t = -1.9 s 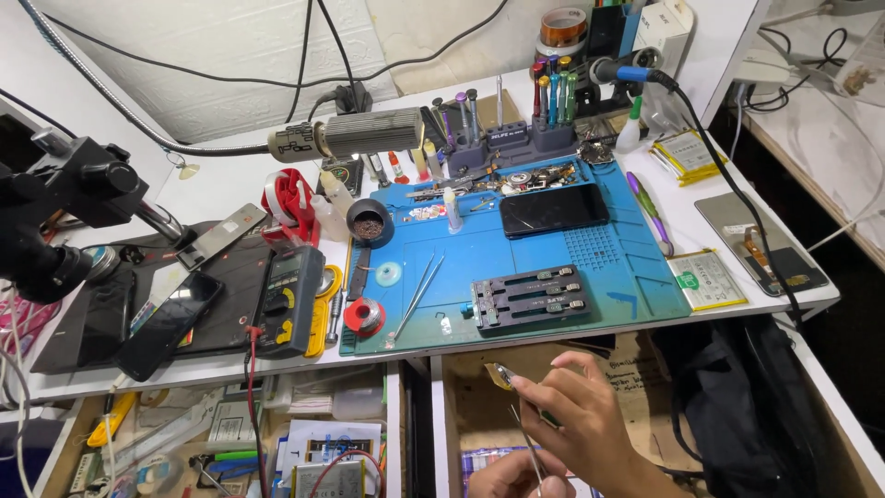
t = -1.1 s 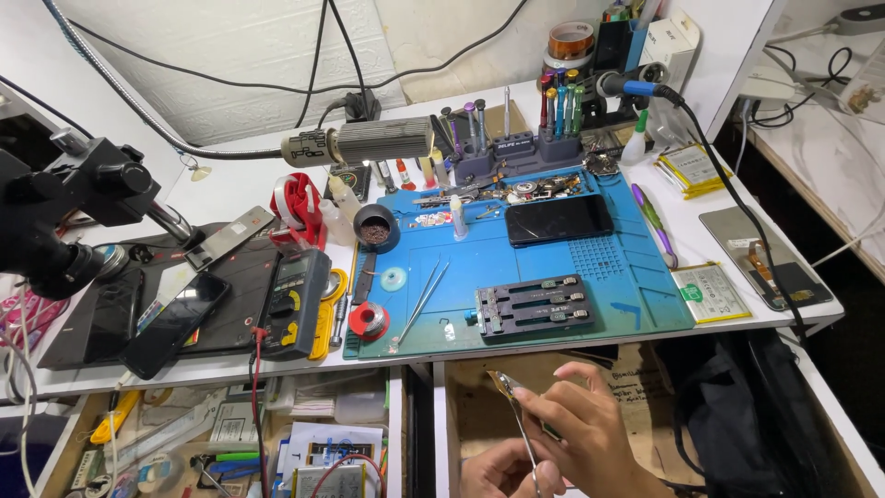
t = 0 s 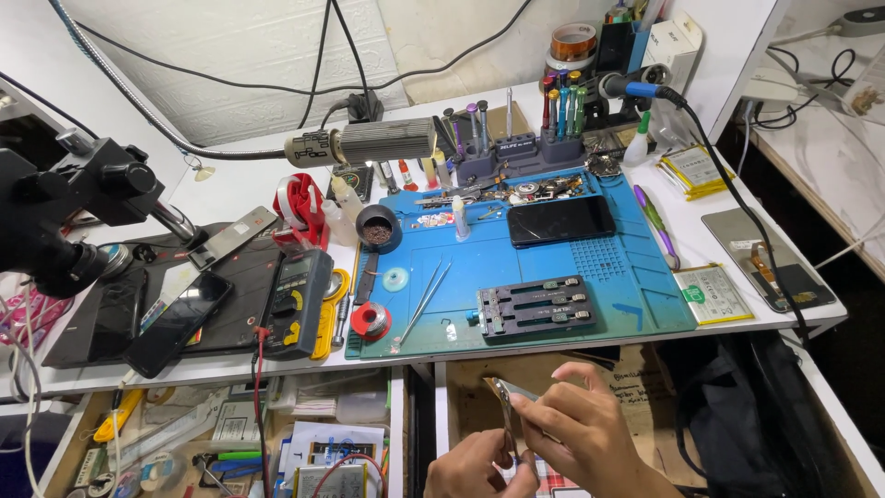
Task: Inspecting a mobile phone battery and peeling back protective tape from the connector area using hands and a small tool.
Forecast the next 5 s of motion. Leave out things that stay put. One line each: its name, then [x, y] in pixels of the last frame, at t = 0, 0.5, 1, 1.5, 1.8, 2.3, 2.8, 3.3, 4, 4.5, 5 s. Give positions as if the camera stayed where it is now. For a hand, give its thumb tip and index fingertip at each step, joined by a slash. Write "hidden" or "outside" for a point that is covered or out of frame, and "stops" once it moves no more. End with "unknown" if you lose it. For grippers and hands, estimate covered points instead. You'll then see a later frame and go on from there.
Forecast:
phone battery with yellow tape: [520, 401] [515, 410] [521, 414] [524, 416] [528, 401] [534, 405] [529, 419] stops
small metal scissors: [510, 432] [511, 428] [506, 433] [504, 431] [473, 441] [334, 466] hidden hidden [311, 455] stops
left hand: [525, 460]/[521, 462] [521, 454]/[516, 445] [519, 457]/[515, 450] [511, 462]/[507, 464] [489, 439]/[482, 420] [329, 496]/[318, 486] [375, 441]/[382, 415] [507, 391]/[511, 387] [494, 389]/[492, 390] [506, 389]/[502, 383] [496, 386]/[497, 388]
right hand: [514, 413]/[512, 399] [517, 421]/[511, 403] [514, 421]/[508, 399] [514, 419]/[508, 401] [523, 408]/[513, 384] [545, 381]/[535, 366] [533, 391]/[519, 378] [528, 401]/[512, 388] stops

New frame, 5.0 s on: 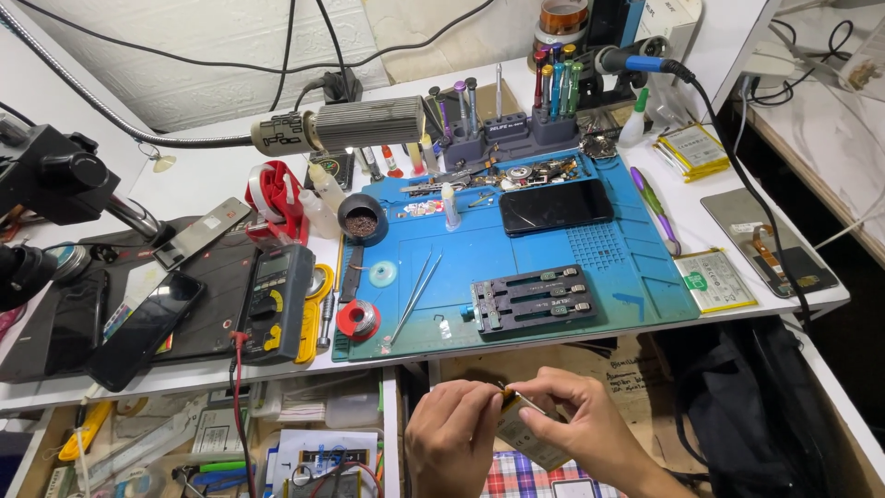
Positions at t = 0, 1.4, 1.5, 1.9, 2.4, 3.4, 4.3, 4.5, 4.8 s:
phone battery with yellow tape: [530, 430] [525, 437] [526, 438] [526, 432] [529, 427] [521, 441] [519, 432] [519, 433] [520, 411]
left hand: [495, 393]/[496, 396] [501, 413]/[506, 409] [503, 416]/[505, 408] [499, 403]/[500, 406] [496, 407]/[493, 394] [491, 408]/[480, 367] [489, 409]/[480, 366] [489, 405]/[470, 362] [489, 406]/[467, 361]
right hand: [522, 410]/[505, 394] [525, 418]/[508, 399] [524, 419]/[507, 400] [522, 411]/[508, 396] [530, 407]/[514, 389] [514, 417]/[525, 415] [518, 418]/[512, 418] stops

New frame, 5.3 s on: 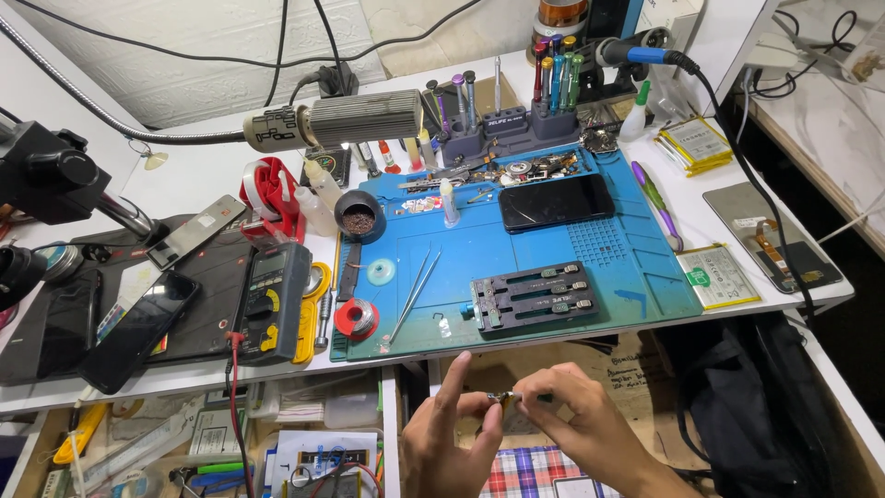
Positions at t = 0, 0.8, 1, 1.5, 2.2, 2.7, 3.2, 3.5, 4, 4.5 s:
left hand: [492, 406]/[463, 356] [502, 403]/[480, 362] [504, 404]/[478, 361] [504, 403]/[460, 355] [510, 410]/[434, 343] [510, 411]/[430, 339] [509, 408]/[419, 334] [509, 408]/[419, 334] [507, 408]/[446, 340] [509, 403]/[430, 334]
right hand: [521, 404]/[515, 406] [512, 406]/[513, 425] [514, 407]/[516, 426] [516, 405]/[527, 431] [521, 395]/[530, 423] [517, 393]/[516, 418] [516, 396]/[518, 422] stops

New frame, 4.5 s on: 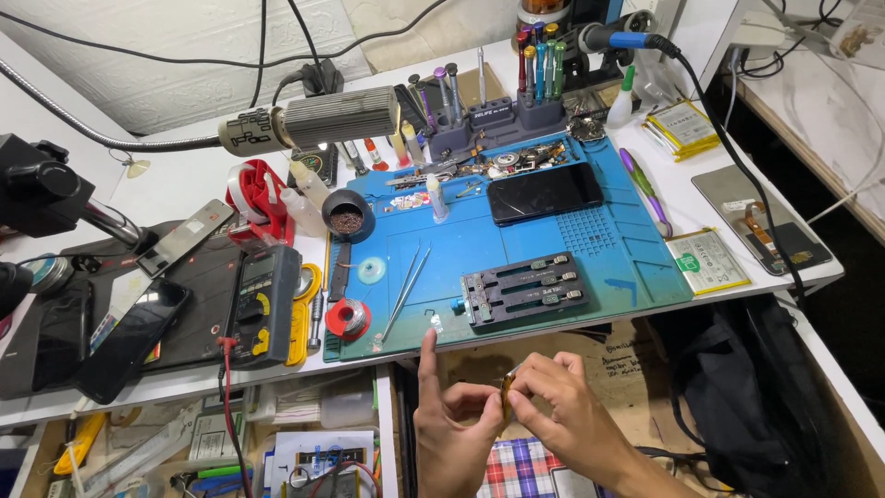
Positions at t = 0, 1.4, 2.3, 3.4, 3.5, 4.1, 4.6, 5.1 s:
phone battery with yellow tape: [507, 396] [503, 422] [508, 390] [507, 385] [505, 386] [507, 400] stops
left hand: [502, 396]/[420, 330] [482, 401]/[406, 333] [480, 387]/[486, 389] [500, 401]/[506, 406] [500, 400]/[506, 402] [498, 391]/[504, 395] stops
right hand: [510, 394]/[516, 414] [510, 419]/[507, 415] [522, 412]/[523, 403] [507, 409]/[537, 425] [505, 409]/[534, 425] stops

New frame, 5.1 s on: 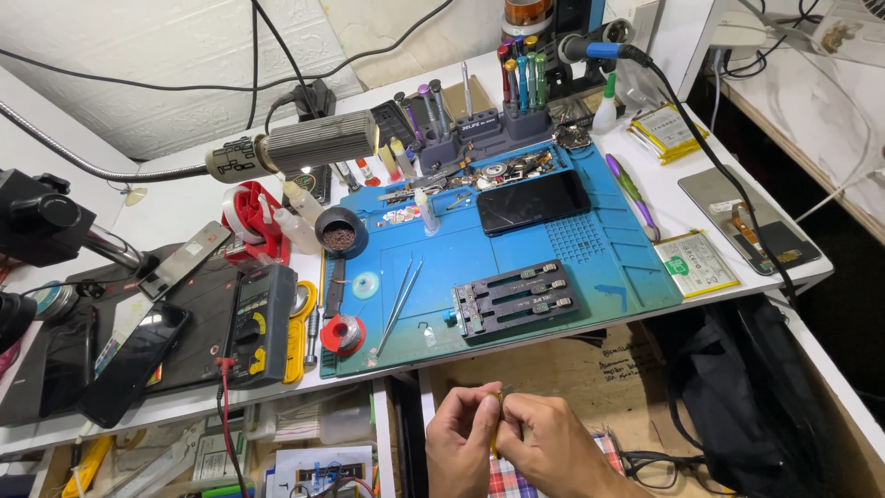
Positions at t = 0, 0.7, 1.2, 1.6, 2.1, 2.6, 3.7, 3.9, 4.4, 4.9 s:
phone battery with yellow tape: [498, 416] [502, 422] [512, 438] [514, 438] [511, 436] [507, 438] [490, 429] stops
left hand: [491, 399]/[496, 404] [446, 399]/[455, 372] [448, 412]/[471, 400] [452, 415]/[470, 401] [448, 408]/[472, 398] [444, 403]/[468, 396] [487, 410]/[487, 434] [477, 406]/[485, 420] [481, 398]/[488, 412] [482, 401]/[492, 414]
right hand: [493, 417]/[522, 440] [534, 404]/[526, 421] [545, 405]/[513, 416] [547, 405]/[517, 418] [544, 401]/[510, 412] [541, 405]/[508, 417] [494, 429]/[515, 455] [498, 427]/[516, 447] [496, 418]/[515, 443] [493, 414]/[519, 442]

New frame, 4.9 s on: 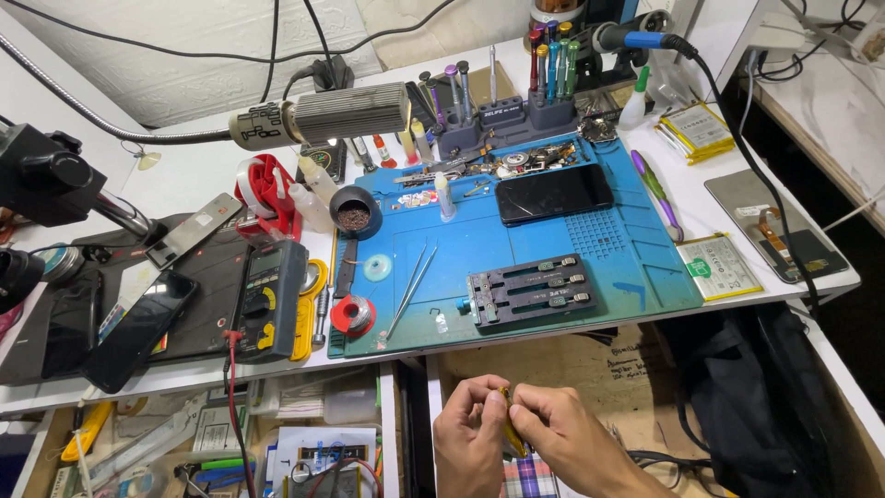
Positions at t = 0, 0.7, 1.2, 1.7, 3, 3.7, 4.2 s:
phone battery with yellow tape: [510, 421] [508, 414] [495, 407] [494, 403] [503, 409] [505, 417] [506, 416]
left hand: [497, 392]/[506, 405] [505, 400]/[502, 413] [489, 396]/[487, 412] [487, 392]/[487, 408] [502, 402]/[500, 416] stops
right hand: [508, 406]/[533, 435] [514, 400]/[530, 431] [513, 412]/[523, 436] [519, 403]/[527, 431] [520, 399]/[519, 420] [521, 402]/[528, 429] [520, 404]/[526, 423]

